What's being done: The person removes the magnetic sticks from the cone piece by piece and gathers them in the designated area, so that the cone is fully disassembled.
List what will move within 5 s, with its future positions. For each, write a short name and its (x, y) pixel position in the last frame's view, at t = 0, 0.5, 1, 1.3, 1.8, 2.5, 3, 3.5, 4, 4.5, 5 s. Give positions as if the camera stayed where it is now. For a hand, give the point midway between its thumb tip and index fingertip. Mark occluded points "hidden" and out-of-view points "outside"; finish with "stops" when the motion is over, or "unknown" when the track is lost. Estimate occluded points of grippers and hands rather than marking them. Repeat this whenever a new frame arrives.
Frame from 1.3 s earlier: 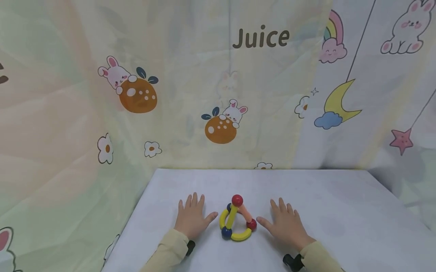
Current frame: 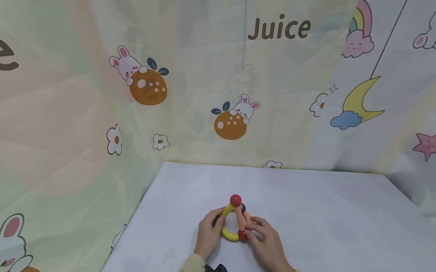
red magnetic ball: (236, 200) (230, 210) (234, 213) (233, 211) (239, 206) (262, 196) (262, 192) stops
red magnetic ball: (243, 235) (242, 241) (246, 243) (246, 243) (246, 241) (245, 240) (245, 240) (245, 240) (245, 240) (244, 240) (238, 241)
blue magnetic ball: (243, 208) hidden hidden hidden hidden (229, 213) stops
straight pink magnetic stick: (240, 218) (238, 225) (239, 227) (240, 228) (242, 229) (239, 225) (239, 225) (239, 225) (238, 225) (248, 226) (257, 235)
straight yellow magnetic stick: hidden hidden hidden hidden hidden (230, 221) (230, 221) (230, 221) (229, 221) (218, 216) (212, 211)
straight yellow magnetic stick: (227, 212) (222, 221) (227, 224) (226, 224) (225, 224) (222, 227) (222, 227) (222, 227) (221, 226) (207, 225) (194, 220)
curved pink magnetic stick: (247, 218) hidden hidden hidden hidden hidden hidden hidden hidden (239, 223) (238, 224)
curved yellow magnetic stick: (230, 236) (232, 248) (237, 251) (237, 250) (236, 250) (233, 249) (233, 249) (233, 249) (233, 249) (229, 249) (223, 242)
left hand: (227, 213) (234, 212) (238, 215) (239, 216) (237, 218) (236, 223) (235, 222) (235, 222) (235, 222) (218, 215) (197, 208)
right hand: (245, 231) (241, 226) (232, 215) (232, 214) (239, 207) (264, 198) (264, 193) (268, 194) (236, 215) (249, 217) (262, 233)

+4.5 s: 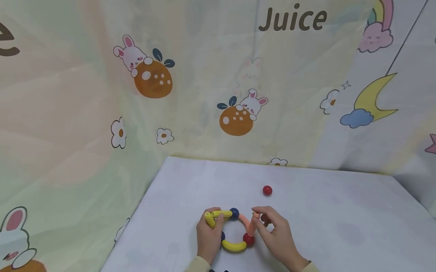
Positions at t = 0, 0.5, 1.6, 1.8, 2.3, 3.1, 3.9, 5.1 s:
red magnetic ball: (249, 239) (242, 239) (239, 236) (238, 235) (237, 234) (234, 235) (234, 237) (233, 238)
blue magnetic ball: (221, 236) (214, 233) (210, 228) (209, 227) (209, 227) (207, 227) stops
straight pink magnetic stick: (253, 224) (262, 234) (259, 239) (258, 238) (257, 237) (285, 216) (298, 194) (301, 194)
straight yellow magnetic stick: (222, 214) (216, 208) (218, 203) (218, 202) (218, 202) stops
straight yellow magnetic stick: (211, 222) (198, 217) (194, 221) (194, 220) (193, 220) (192, 218) (193, 217) (193, 214)
curved yellow magnetic stick: (234, 247) (227, 240) hidden hidden (231, 238) (229, 240) hidden (208, 232)
left hand: (223, 212) (201, 205) (249, 235) (248, 236) (244, 238) (244, 236) (244, 237) (242, 234)
right hand: (254, 216) (267, 232) (261, 239) (262, 240) (262, 241) (291, 219) (305, 195) (283, 216)

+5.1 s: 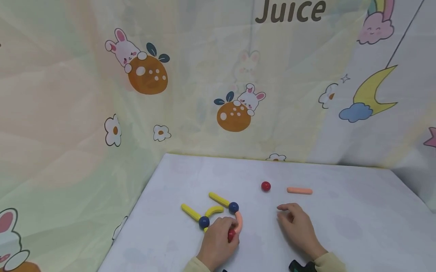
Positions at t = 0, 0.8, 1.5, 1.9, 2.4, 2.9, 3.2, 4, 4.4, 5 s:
blue magnetic ball: (234, 207) (248, 221) (244, 230) (243, 235) stops
blue magnetic ball: (204, 222) (202, 219) (198, 209) stops
straight yellow magnetic stick: (219, 199) (244, 205) (258, 222) (264, 234) (264, 235) (278, 229) (292, 215) (304, 201) stops
straight yellow magnetic stick: (191, 212) (192, 207) (193, 196) stops
curved pink magnetic stick: (240, 221) (243, 236) (236, 240) hidden hidden hidden hidden hidden hidden hidden
curved yellow magnetic stick: (206, 230) (205, 231) (200, 222) stops
left hand: (240, 231) (240, 236) (234, 226) (249, 238) stops
right hand: (281, 213) (251, 202) (262, 222) (271, 236) (272, 237) (286, 231) (301, 219) (314, 204) stops

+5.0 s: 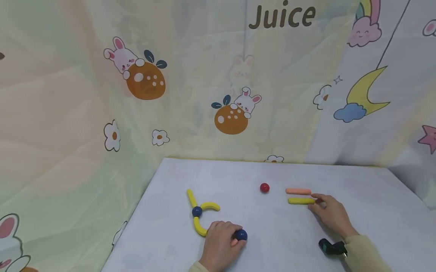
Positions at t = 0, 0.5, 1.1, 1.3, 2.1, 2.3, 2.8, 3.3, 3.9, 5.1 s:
blue magnetic ball: (241, 236) (242, 233) (245, 231) (248, 228) (254, 224) (260, 220) (261, 201) (237, 189) (236, 187) (255, 194)
left hand: (246, 237) (243, 231) (234, 230) (241, 240) stops
right hand: (314, 203) (279, 219) (244, 233) (247, 231) (254, 226) (261, 220) (264, 203) (247, 191) (235, 189) (257, 195)

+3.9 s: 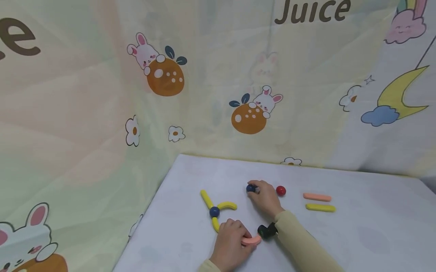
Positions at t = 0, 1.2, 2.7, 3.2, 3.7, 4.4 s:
red magnetic ball: hidden hidden (250, 232) (249, 232) (249, 231) (267, 239)
blue magnetic ball: (251, 189) (272, 197) stops
blue magnetic ball: (214, 212) (214, 212) (223, 218) (222, 218) (222, 218) (236, 225)
straight yellow magnetic stick: (206, 199) (206, 199) (210, 208) (210, 208) (210, 208) (221, 218)
curved pink magnetic stick: (251, 241) (254, 243) (270, 234) (305, 232) (311, 234) (312, 236)
curved yellow magnetic stick: (228, 205) (228, 205) (232, 207) (232, 207) (232, 207) (245, 214)
curved yellow magnetic stick: (216, 225) (216, 225) (242, 235) (241, 235) (241, 234) (254, 244)
left hand: (257, 245) (257, 246) (254, 235) (254, 235) (254, 235) (260, 237)
right hand: (250, 190) (273, 198) (272, 233) (309, 234) (316, 236) (276, 246)

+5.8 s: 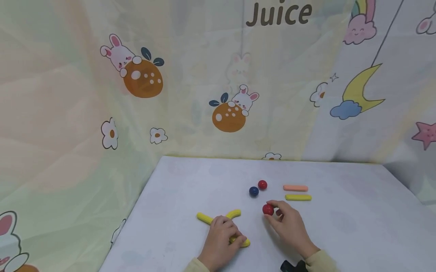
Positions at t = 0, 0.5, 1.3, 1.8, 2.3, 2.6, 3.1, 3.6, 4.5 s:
red magnetic ball: (268, 210) (267, 198) (264, 195) stops
straight yellow magnetic stick: (206, 219) (201, 216) (208, 215) (214, 209) (212, 207) (215, 207) (221, 208) (237, 218) (250, 240)
curved yellow magnetic stick: (233, 214) (233, 217) (233, 216) (237, 221) (253, 227) (280, 237) (288, 235) stops
curved yellow magnetic stick: (243, 243) (239, 247) (235, 245) (231, 250) (229, 247) (229, 249) (226, 250) hidden hidden
left hand: (247, 241) (233, 223) (230, 224) (231, 226) (228, 223) (229, 224) (229, 226) (228, 230) (236, 233)
right hand: (268, 211) (267, 199) (259, 207) (245, 226) (262, 231) (289, 241) (299, 241) (287, 239) (260, 246)

